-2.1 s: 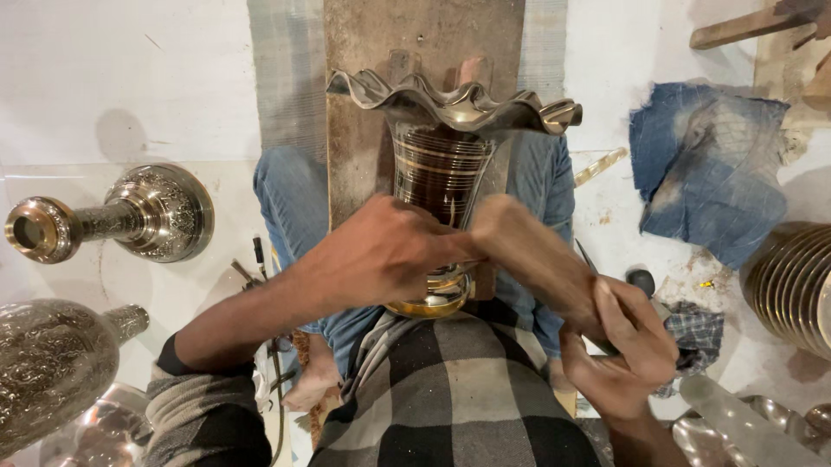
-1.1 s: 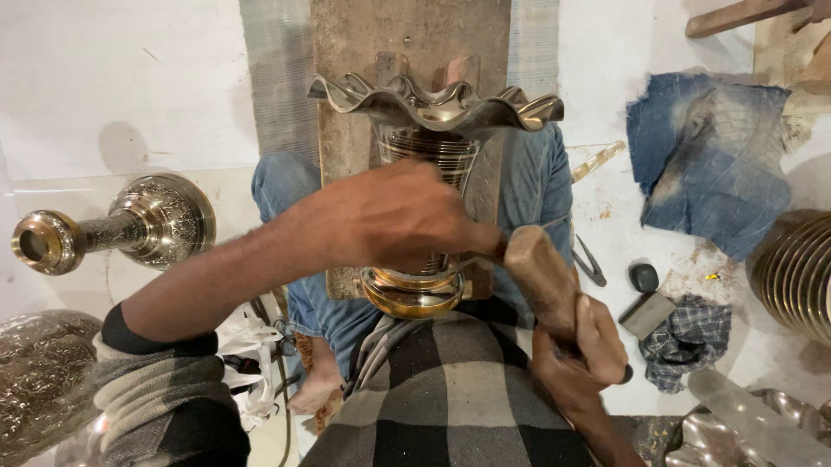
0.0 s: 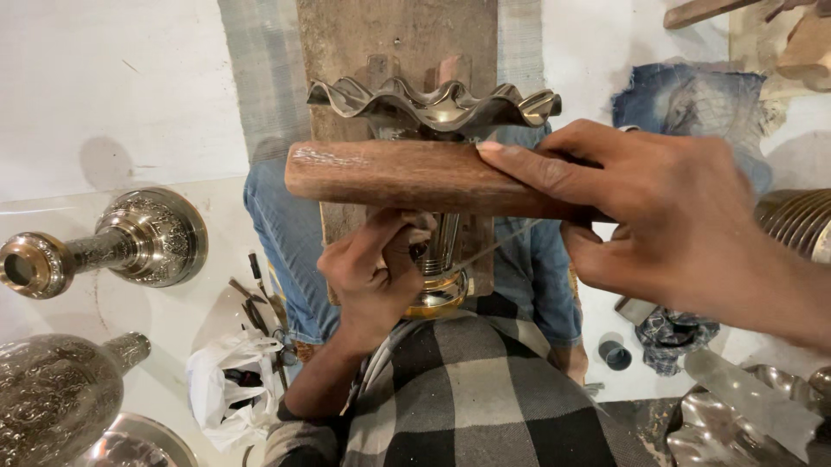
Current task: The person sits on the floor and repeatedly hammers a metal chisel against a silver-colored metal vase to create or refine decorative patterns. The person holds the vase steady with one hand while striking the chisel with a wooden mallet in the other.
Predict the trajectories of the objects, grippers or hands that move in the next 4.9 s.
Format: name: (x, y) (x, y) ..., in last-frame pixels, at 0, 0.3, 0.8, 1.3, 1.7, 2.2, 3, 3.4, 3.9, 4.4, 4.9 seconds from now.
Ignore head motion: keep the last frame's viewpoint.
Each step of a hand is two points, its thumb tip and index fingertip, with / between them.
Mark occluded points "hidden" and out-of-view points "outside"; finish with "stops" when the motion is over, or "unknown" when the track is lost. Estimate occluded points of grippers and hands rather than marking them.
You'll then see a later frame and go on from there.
wooden mallet stick: (441, 180) (421, 175) (346, 187) (471, 183) (465, 206) (546, 215) (539, 291) (577, 263) (501, 198) (436, 177) (405, 186)
small metal chisel: (415, 228) (407, 233) (418, 233) (429, 234) (441, 235) (457, 236) (479, 263) (487, 250) hidden hidden hidden
left hand: (397, 226)/(407, 209) (385, 240)/(400, 210) (400, 249)/(412, 238) (412, 264)/(430, 212) (407, 267)/(437, 219) (409, 230)/(466, 214) (461, 234)/(499, 252) (446, 226)/(493, 233) (410, 240)/(445, 193) (394, 228)/(406, 202) (394, 225)/(406, 205)
right hand: (580, 206)/(503, 155) (572, 229)/(524, 161) (540, 223)/(507, 154) (572, 236)/(555, 179) (567, 250)/(537, 195) (547, 281)/(583, 213) (493, 312)/(490, 303) (543, 289)/(565, 272) (603, 239)/(581, 184) (578, 203)/(492, 143) (579, 211)/(499, 160)

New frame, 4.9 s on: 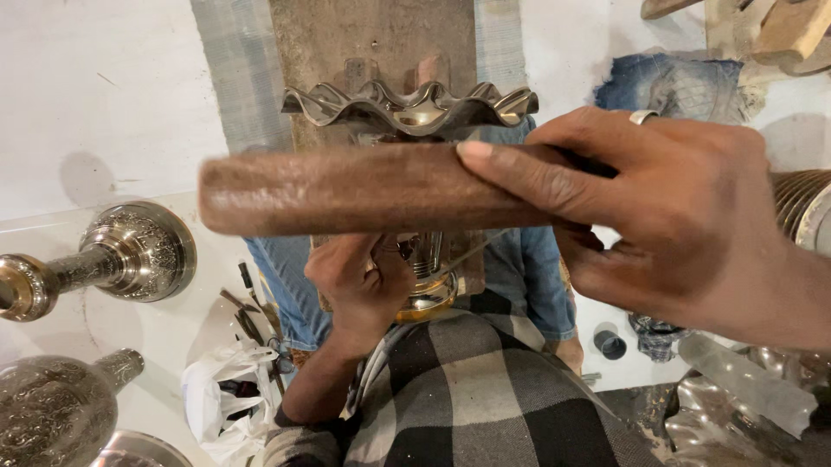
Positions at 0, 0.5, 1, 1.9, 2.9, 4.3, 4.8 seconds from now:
wooden mallet stick: (390, 189) (425, 193) (456, 125) (555, 142) (458, 159) (456, 135) (419, 127)
small metal chisel: hidden hidden (424, 214) (452, 195) (414, 216) (423, 200) (418, 191)
left hand: (382, 229)/(393, 208) (392, 247)/(411, 217) (403, 261)/(420, 200) (409, 200)/(456, 171) (416, 191)/(423, 183) (414, 200)/(430, 184) (405, 189)/(411, 167)
right hand: (565, 206)/(482, 159) (562, 206)/(489, 171) (570, 211)/(566, 110) (609, 210)/(617, 142) (614, 160)/(510, 133) (612, 159)/(530, 110) (563, 175)/(498, 96)

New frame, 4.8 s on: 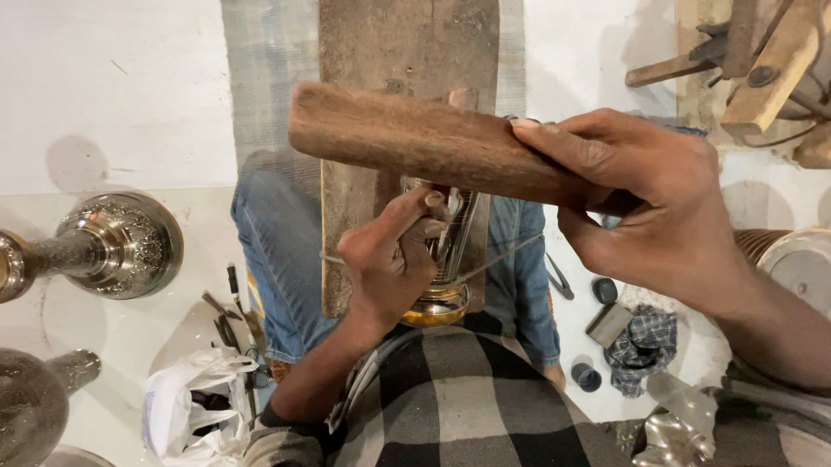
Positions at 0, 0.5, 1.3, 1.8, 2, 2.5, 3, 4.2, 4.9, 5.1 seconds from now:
wooden mallet stick: (448, 147) (403, 159) (519, 248) (443, 249) (429, 226) (487, 227) (519, 283) (552, 300) (540, 295) (562, 294)
small metal chisel: (432, 208) (418, 217) (406, 254) hidden hidden hidden (470, 275) (496, 278) (486, 274) (482, 272)
left hand: (419, 205)/(429, 184) (398, 225)/(417, 208) (399, 252)/(410, 232) (385, 277)/(393, 259) (392, 277)/(391, 264) (402, 291)/(434, 248) (430, 252)/(481, 259) (480, 260)/(511, 273) (433, 239)/(495, 258) (434, 240)/(478, 250)
right hand: (571, 203)/(526, 126) (553, 190)/(496, 144) (494, 291)/(503, 272) (540, 253)/(496, 208) (552, 250)/(500, 191) (571, 286)/(561, 225) (507, 325)/(533, 303) (525, 334)/(547, 319) (506, 332)/(543, 309) (515, 330)/(539, 305)

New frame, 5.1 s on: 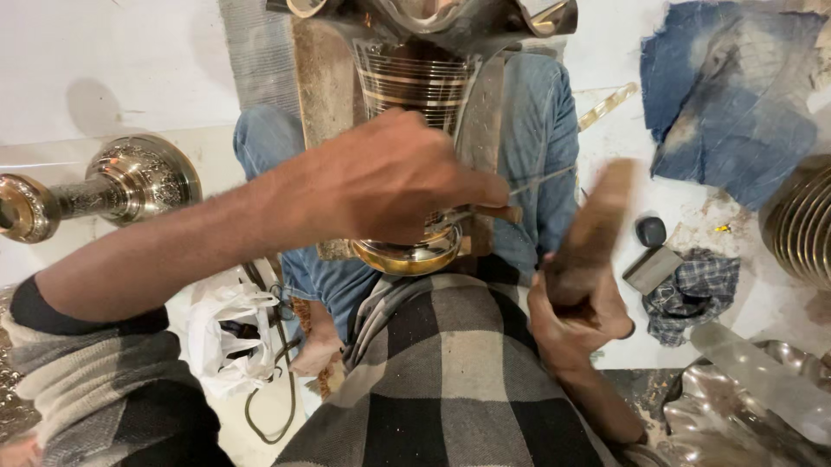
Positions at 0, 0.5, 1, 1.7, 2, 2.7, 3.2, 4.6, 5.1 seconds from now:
wooden mallet stick: (592, 236) (559, 192) (518, 105) (516, 176) (570, 197) (516, 225) (574, 240) outside (739, 131)
small metal chisel: (493, 211) (443, 181) (401, 193) (444, 189) (462, 187) (485, 205) (469, 211) (377, 221) (374, 165)
left hand: (439, 176)/(491, 187) (395, 189)/(450, 149) (374, 207)/(388, 158) (408, 225)/(436, 175) (401, 210)/(448, 177) (454, 184)/(512, 183) (397, 178)/(469, 194) (397, 220)/(377, 206) (398, 189)/(392, 156)
right hand: (535, 274)/(563, 247) (537, 263)/(577, 203) (589, 206)/(608, 115) (595, 236)/(611, 158) (559, 264)/(589, 216) (492, 282)/(528, 233) (505, 275)/(537, 243) (573, 28)/outside (592, 145)/(637, 108)

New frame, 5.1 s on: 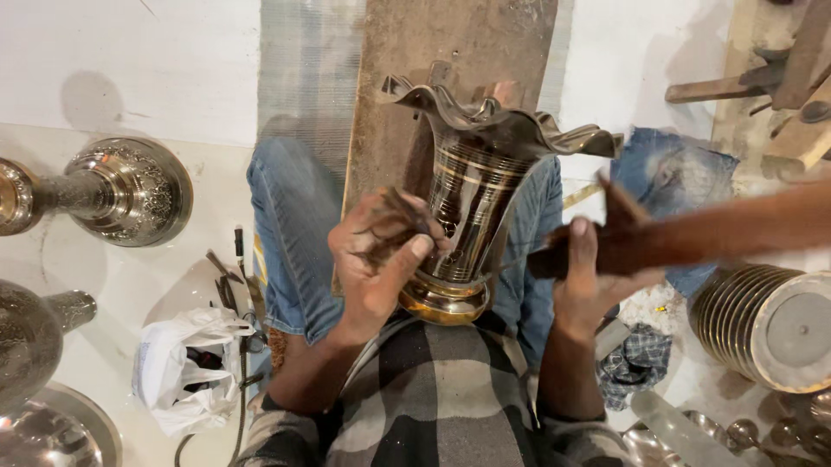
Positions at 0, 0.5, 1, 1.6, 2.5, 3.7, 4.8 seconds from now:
wooden mallet stick: (695, 236) (543, 249) (447, 155) (522, 200) (547, 275) (520, 190) (472, 175)
small metal chisel: (405, 214) (454, 231) (445, 220) (471, 241) (505, 268) (466, 227) hidden
left hand: (423, 238)/(424, 209) (440, 225)/(456, 215) (427, 244)/(422, 211) (436, 252)/(479, 209) (452, 232)/(513, 250) (437, 263)/(468, 210) (423, 210)/(440, 192)
right hand: (583, 227)/(617, 203) (541, 295)/(546, 263) (598, 224)/(566, 133) (609, 262)/(619, 197) (522, 332)/(560, 290) (606, 280)/(612, 204) (628, 234)/(569, 168)

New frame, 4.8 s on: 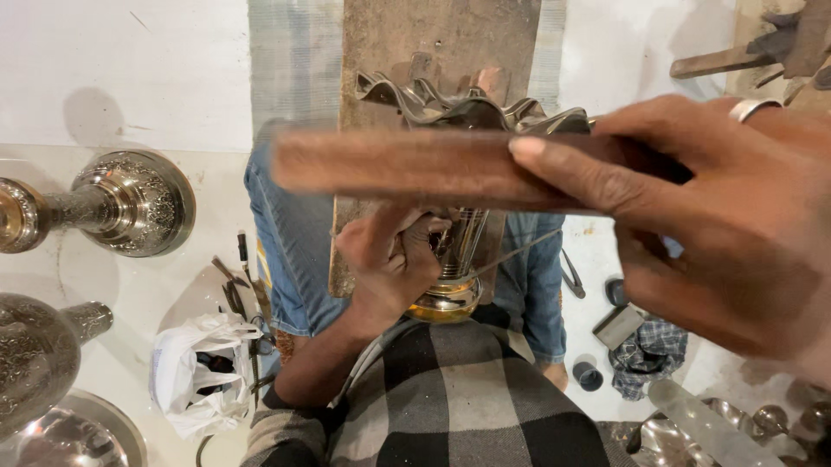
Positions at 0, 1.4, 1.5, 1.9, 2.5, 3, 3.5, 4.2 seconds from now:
wooden mallet stick: (461, 169) (573, 245) (554, 251) (573, 279) (566, 158) (498, 176) (474, 152) (610, 199)
small metal chisel: hidden (514, 232) (516, 236) (507, 248) (484, 209) (439, 217) (435, 209) (502, 213)
left hand: (417, 207)/(431, 187) (477, 215)/(516, 218) (458, 201)/(524, 220) (478, 207)/(544, 235) (435, 229)/(477, 195) (431, 227)/(447, 191) (429, 190)/(442, 166) (448, 204)/(514, 202)
right hand: (627, 220)/(558, 156) (536, 311)/(577, 268) (531, 315)/(567, 269) (563, 316)/(600, 302) (617, 249)/(641, 156) (620, 238)/(571, 151) (635, 217)/(563, 124) (635, 278)/(666, 209)

